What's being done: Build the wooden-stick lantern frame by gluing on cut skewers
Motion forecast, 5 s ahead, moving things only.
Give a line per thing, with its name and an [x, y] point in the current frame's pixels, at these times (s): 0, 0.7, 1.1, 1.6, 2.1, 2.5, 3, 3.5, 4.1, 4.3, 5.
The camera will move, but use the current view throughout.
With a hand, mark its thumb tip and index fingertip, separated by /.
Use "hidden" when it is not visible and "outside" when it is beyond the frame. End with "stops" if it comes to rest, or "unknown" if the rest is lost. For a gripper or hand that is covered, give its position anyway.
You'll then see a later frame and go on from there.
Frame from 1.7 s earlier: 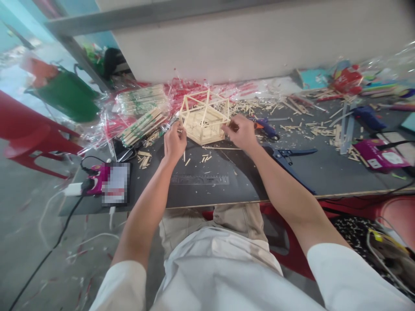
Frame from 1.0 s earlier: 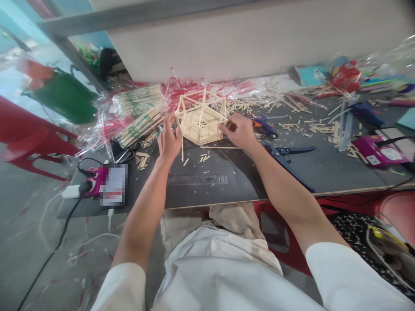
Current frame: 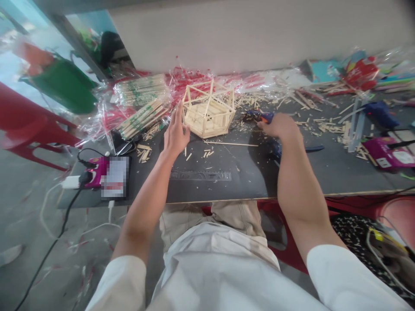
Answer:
blue hot glue gun with orange trigger: [272, 108] [273, 86] [247, 94] [240, 98] [238, 98] [239, 98] [242, 97] [243, 97] [263, 88] [270, 88] [270, 88]

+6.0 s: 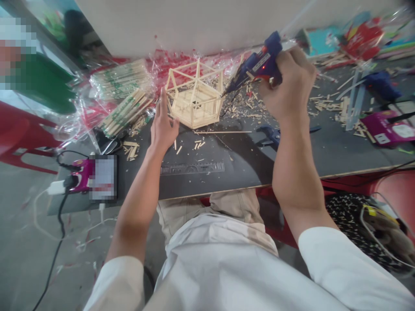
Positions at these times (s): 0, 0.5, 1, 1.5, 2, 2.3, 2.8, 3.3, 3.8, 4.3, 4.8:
blue hot glue gun with orange trigger: [262, 62] [261, 63] [263, 62] [268, 61] [261, 97] [267, 106] stops
short cut skewer piece: [202, 143] [202, 143] [202, 143] [202, 143] [202, 143] [202, 143] [201, 144] [202, 126] [201, 102] [196, 103] [195, 104]
left hand: [182, 115]/[164, 87] [183, 115]/[166, 88] [180, 116]/[169, 90] [179, 117]/[169, 91] [175, 109]/[159, 91] [190, 120]/[186, 130] [191, 122]/[187, 132] [195, 125]/[189, 134] [197, 126]/[192, 134] [196, 128]/[193, 134] [192, 123]/[193, 121]
right hand: [267, 86]/[261, 62] [267, 85]/[263, 66] [268, 83]/[264, 65] [268, 79]/[271, 64] [253, 99]/[259, 101] [205, 145]/[205, 145] [203, 144]/[200, 146] [204, 127]/[203, 129] [205, 105]/[195, 104] [194, 112]/[190, 101] [199, 104]/[194, 104]

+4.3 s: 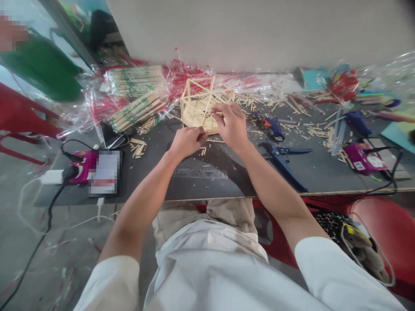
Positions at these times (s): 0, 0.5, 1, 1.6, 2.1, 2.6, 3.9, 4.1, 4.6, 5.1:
left hand: [205, 135]/[201, 140] [203, 130]/[203, 127] [201, 122]/[206, 115] [205, 118]/[206, 117] [203, 118]/[204, 117] [200, 120]/[202, 125] [202, 127]/[200, 128] stops
right hand: [207, 120]/[204, 110] [213, 113]/[207, 113] [212, 114]/[208, 113] [213, 114]/[208, 112] [213, 114]/[207, 114] [212, 125]/[207, 126] [225, 118]/[221, 115] [233, 111]/[230, 106] [229, 112]/[226, 111] [239, 108]/[233, 106]

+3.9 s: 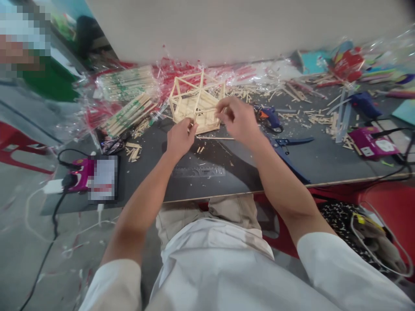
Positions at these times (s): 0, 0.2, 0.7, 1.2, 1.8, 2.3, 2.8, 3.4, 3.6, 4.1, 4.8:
hexagonal wooden-stick lantern frame: [198, 105] [198, 105] [197, 105] [198, 105] [202, 103] [206, 96] [205, 97] [203, 96] [204, 96] [204, 98] [208, 110]
left hand: [196, 126]/[193, 126] [196, 126]/[194, 125] [196, 125]/[194, 126] [195, 125]/[194, 127] [202, 114]/[198, 113] [221, 106]/[216, 105] [221, 107]/[218, 111] [219, 107]/[216, 109] [219, 106]/[218, 110] [214, 103]/[208, 101] [221, 95]/[222, 93]
right hand: [217, 114]/[213, 111] [225, 106]/[222, 101] [220, 107]/[218, 107] [229, 102]/[224, 101] [220, 109]/[215, 104] [219, 108]/[215, 105] [222, 102]/[216, 104] [218, 101]/[214, 105] [217, 99]/[213, 106] [215, 108]/[216, 100] [225, 103]/[220, 89]

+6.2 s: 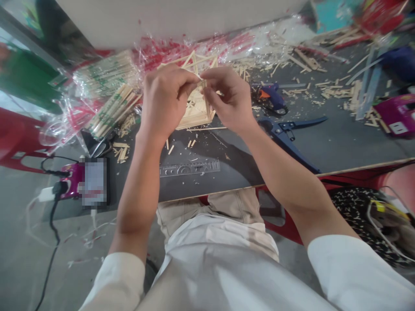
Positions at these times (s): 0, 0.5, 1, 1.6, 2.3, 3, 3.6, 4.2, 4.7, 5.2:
hexagonal wooden-stick lantern frame: [193, 97] [194, 97] [193, 93] [192, 94] [185, 92] [182, 98] [182, 97] [182, 97] [183, 96] [188, 98]
left hand: [197, 85]/[200, 91] [197, 84]/[200, 87] [199, 86]/[194, 93] [196, 92]/[189, 96] [188, 107]/[184, 106] [155, 107]/[163, 108] [175, 117]/[170, 120] [175, 117]/[174, 119] [163, 112]/[164, 115] [165, 117]/[168, 111]
right hand: [202, 86]/[198, 79] [204, 84]/[201, 76] [204, 86]/[200, 79] [202, 91]/[205, 75] [226, 71]/[216, 72] [228, 70]/[222, 83] [214, 95]/[214, 89] [215, 92]/[211, 84] [208, 95]/[209, 94] [199, 112]/[214, 113]

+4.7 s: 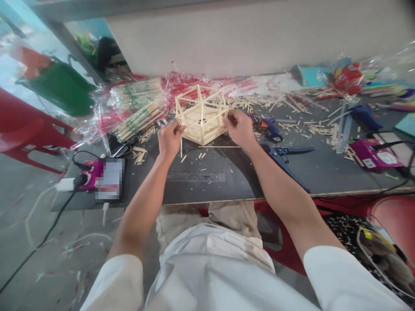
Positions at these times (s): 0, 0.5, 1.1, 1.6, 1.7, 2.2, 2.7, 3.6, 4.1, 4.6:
blue hot glue gun with orange trigger: [269, 127] [269, 127] [269, 127] [262, 123] [262, 121] [256, 93] [227, 106] [221, 109] [223, 108] [225, 108]
left hand: [183, 126]/[182, 129] [183, 131]/[186, 126] [186, 132]/[187, 136] [198, 135]/[194, 141] stops
right hand: [222, 119]/[222, 118] [214, 131]/[225, 132] [253, 124]/[279, 113] [255, 129]/[272, 128] [258, 127]/[272, 125] [244, 105]/[253, 102] [227, 117]/[232, 108] [227, 118]/[228, 106] stops

